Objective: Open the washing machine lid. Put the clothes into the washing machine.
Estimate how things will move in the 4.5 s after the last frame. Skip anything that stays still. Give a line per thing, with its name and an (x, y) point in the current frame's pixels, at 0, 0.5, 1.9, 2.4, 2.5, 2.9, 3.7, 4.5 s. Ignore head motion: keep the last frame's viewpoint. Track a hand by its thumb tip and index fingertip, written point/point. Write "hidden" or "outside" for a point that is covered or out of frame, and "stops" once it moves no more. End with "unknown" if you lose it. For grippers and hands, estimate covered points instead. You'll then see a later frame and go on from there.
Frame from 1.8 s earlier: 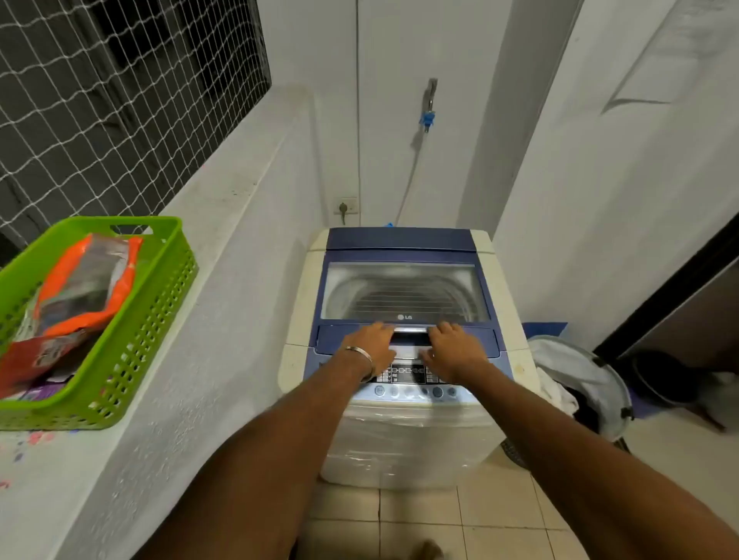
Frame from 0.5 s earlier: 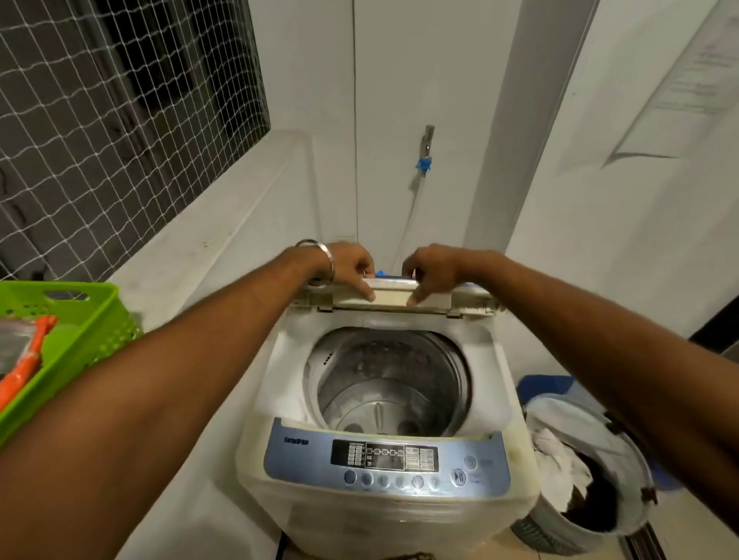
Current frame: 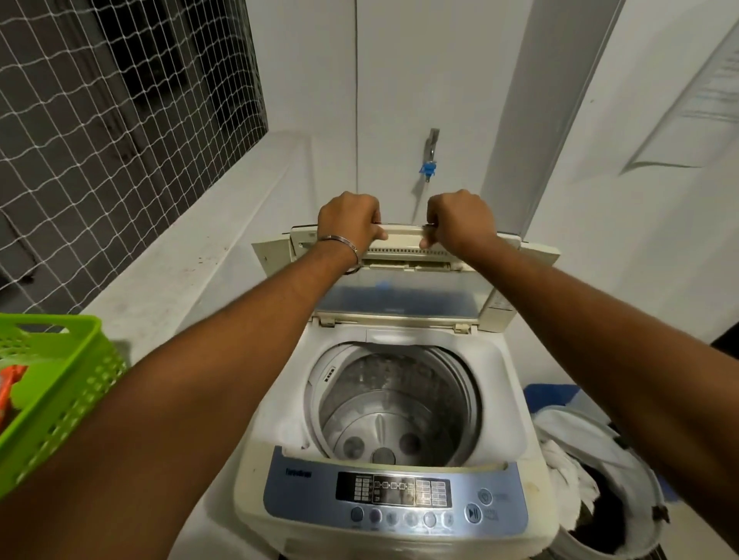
bundle of white, olive and black clothes: (570, 491) (570, 491) (570, 491) (570, 491) (570, 491) (570, 491) (570, 491) (565, 476)
left hand: (387, 231)/(373, 221) (375, 221)/(375, 197) (376, 283)/(367, 233) (406, 355)/(397, 315) (426, 363)/(420, 322) (529, 395)/(515, 357) (624, 444)/(595, 414) (571, 470)/(534, 476)
right hand: (423, 234)/(432, 222) (427, 227)/(425, 211) (425, 300)/(430, 240) (456, 372)/(463, 316) (475, 381)/(482, 324) (587, 416)/(583, 356) (661, 460)/(658, 422) (581, 470)/(582, 467)

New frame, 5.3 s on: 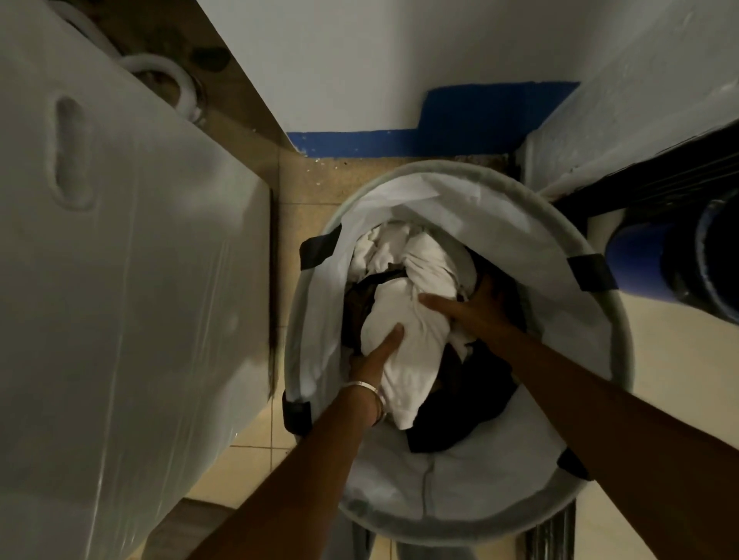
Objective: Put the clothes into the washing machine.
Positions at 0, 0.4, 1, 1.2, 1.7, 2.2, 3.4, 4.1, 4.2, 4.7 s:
bundle of white, olive and black clothes: (411, 323) (411, 331) (418, 334) (422, 345) (464, 384) hidden hidden hidden hidden outside
left hand: (403, 321)/(376, 332) (390, 325)/(398, 348) (372, 339)/(403, 350) (380, 365)/(413, 371) outside/(480, 518) unknown
right hand: (418, 296)/(476, 268) (428, 302)/(430, 312) (448, 317)/(430, 329) (458, 336)/(437, 339) unknown

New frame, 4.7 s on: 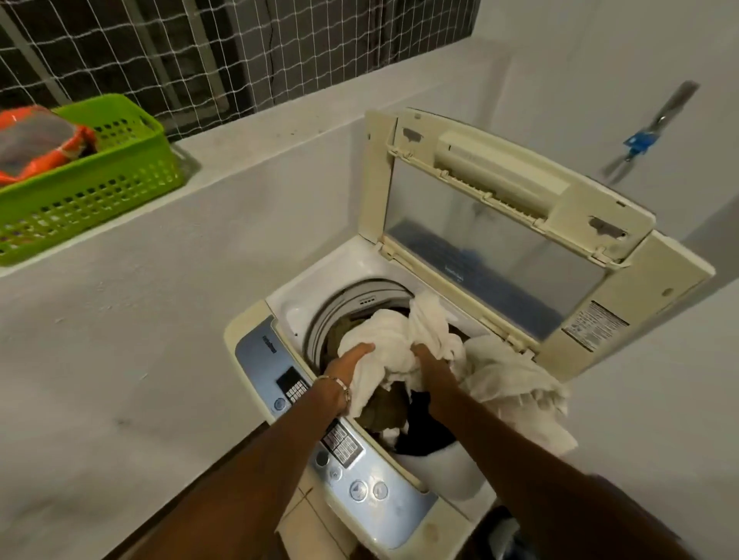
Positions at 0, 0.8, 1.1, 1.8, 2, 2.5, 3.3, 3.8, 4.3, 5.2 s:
bundle of white, olive and black clothes: (398, 364) (403, 365) (404, 378) stops
left hand: (377, 341)/(374, 355) (437, 389)/(438, 390) (462, 388)/(457, 398) (645, 512)/(645, 522) outside outside outside/(523, 552) (535, 553)/(508, 540) (520, 540)/(500, 532) (509, 539)/(504, 551)
right hand: (408, 343)/(411, 358) (453, 386)/(458, 377) (465, 404)/(467, 396) outside outside outside outside outside outside outside

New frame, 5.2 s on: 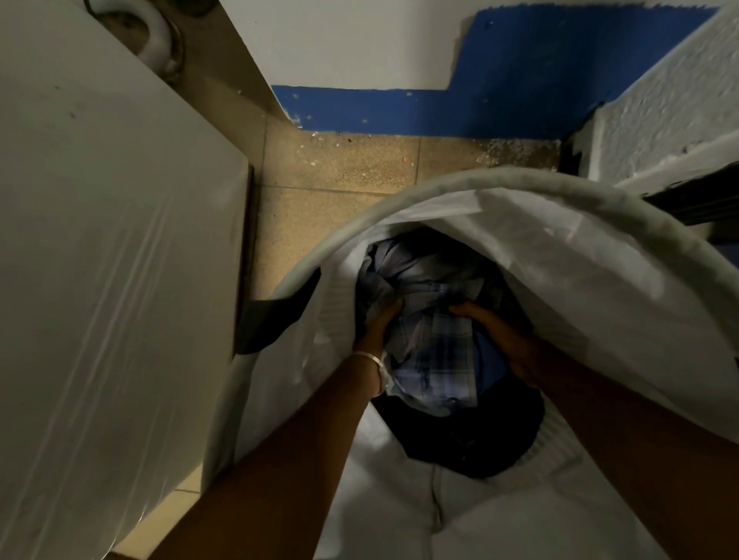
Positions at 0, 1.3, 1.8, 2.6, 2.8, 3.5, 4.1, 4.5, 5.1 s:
bundle of blue plaid and black clothes: (433, 341) (436, 386) (421, 476) hidden hidden hidden hidden hidden hidden
left hand: (391, 294)/(402, 308) (348, 338)/(379, 357) (232, 492)/(326, 464) unknown
right hand: (451, 306)/(441, 305) (478, 353)/(453, 331) outside/(456, 432) unknown

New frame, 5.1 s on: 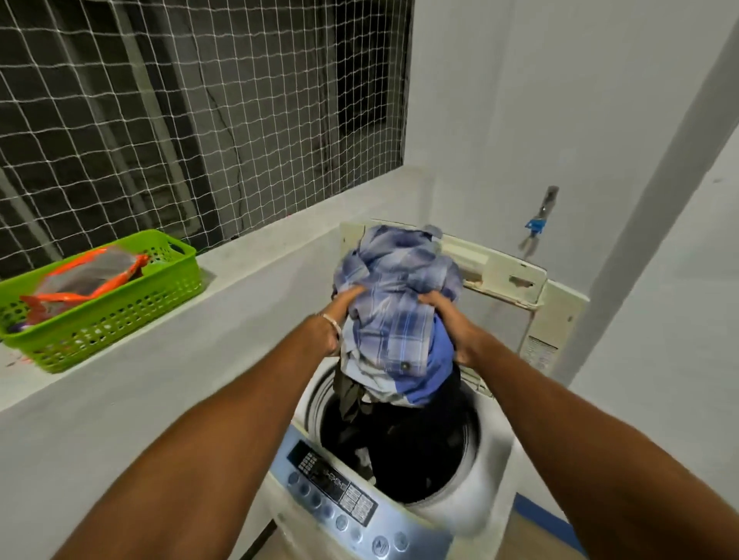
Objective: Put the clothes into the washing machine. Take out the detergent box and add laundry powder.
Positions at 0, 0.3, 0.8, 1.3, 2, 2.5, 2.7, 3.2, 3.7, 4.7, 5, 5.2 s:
bundle of blue plaid and black clothes: (397, 335) (395, 362) (387, 434) (382, 442) stops
left hand: (371, 284)/(370, 296) (372, 331)/(375, 338) (369, 422)/(364, 421) (392, 367)/(392, 378) (412, 358)/(413, 370) (411, 359)/(415, 371) (410, 358)/(407, 365) (409, 361)/(405, 366) (405, 358)/(401, 369) (406, 361)/(400, 374) (397, 370)/(397, 378) (390, 369)/(389, 373)
right hand: (416, 294)/(397, 302) (410, 345)/(402, 345) (403, 426)/(405, 423) (413, 392)/(411, 390) (426, 365)/(423, 373) (425, 368)/(420, 374) (426, 370)/(421, 374) (422, 377)/(417, 378) (424, 370)/(421, 380) (418, 372)/(417, 384) (414, 380)/(412, 387) (412, 380)/(409, 383)

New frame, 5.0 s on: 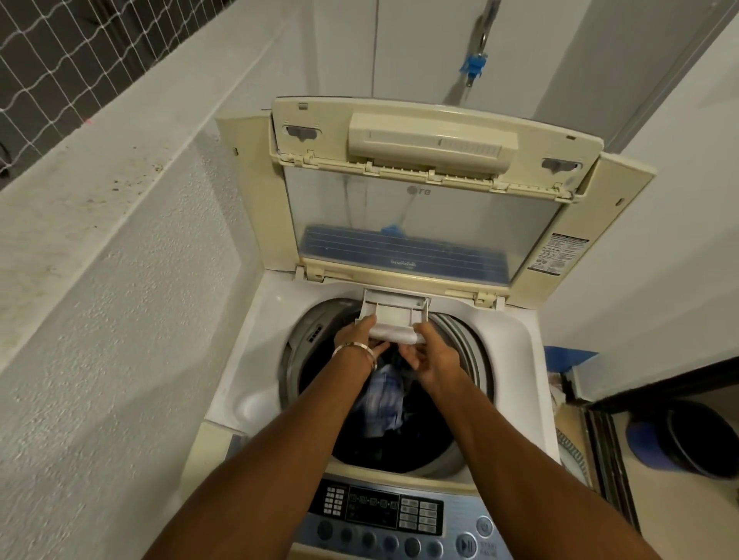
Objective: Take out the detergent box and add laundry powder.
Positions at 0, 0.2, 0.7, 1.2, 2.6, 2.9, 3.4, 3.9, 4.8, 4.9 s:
white detergent drawer: (394, 319) (391, 316) (365, 314) (252, 276) (82, 221) (75, 223) (82, 207) stops
left hand: (380, 317)/(378, 323) (375, 322)/(374, 326) (331, 334)/(334, 337) (195, 327)/(221, 350) (33, 287)/(22, 281) (9, 287)/(20, 281) unknown
right hand: (411, 325)/(408, 333) (411, 328)/(409, 332) (397, 330)/(397, 329) (294, 278)/(300, 280) (71, 171)/(104, 200) (88, 184)/(125, 202) outside outside outside outside

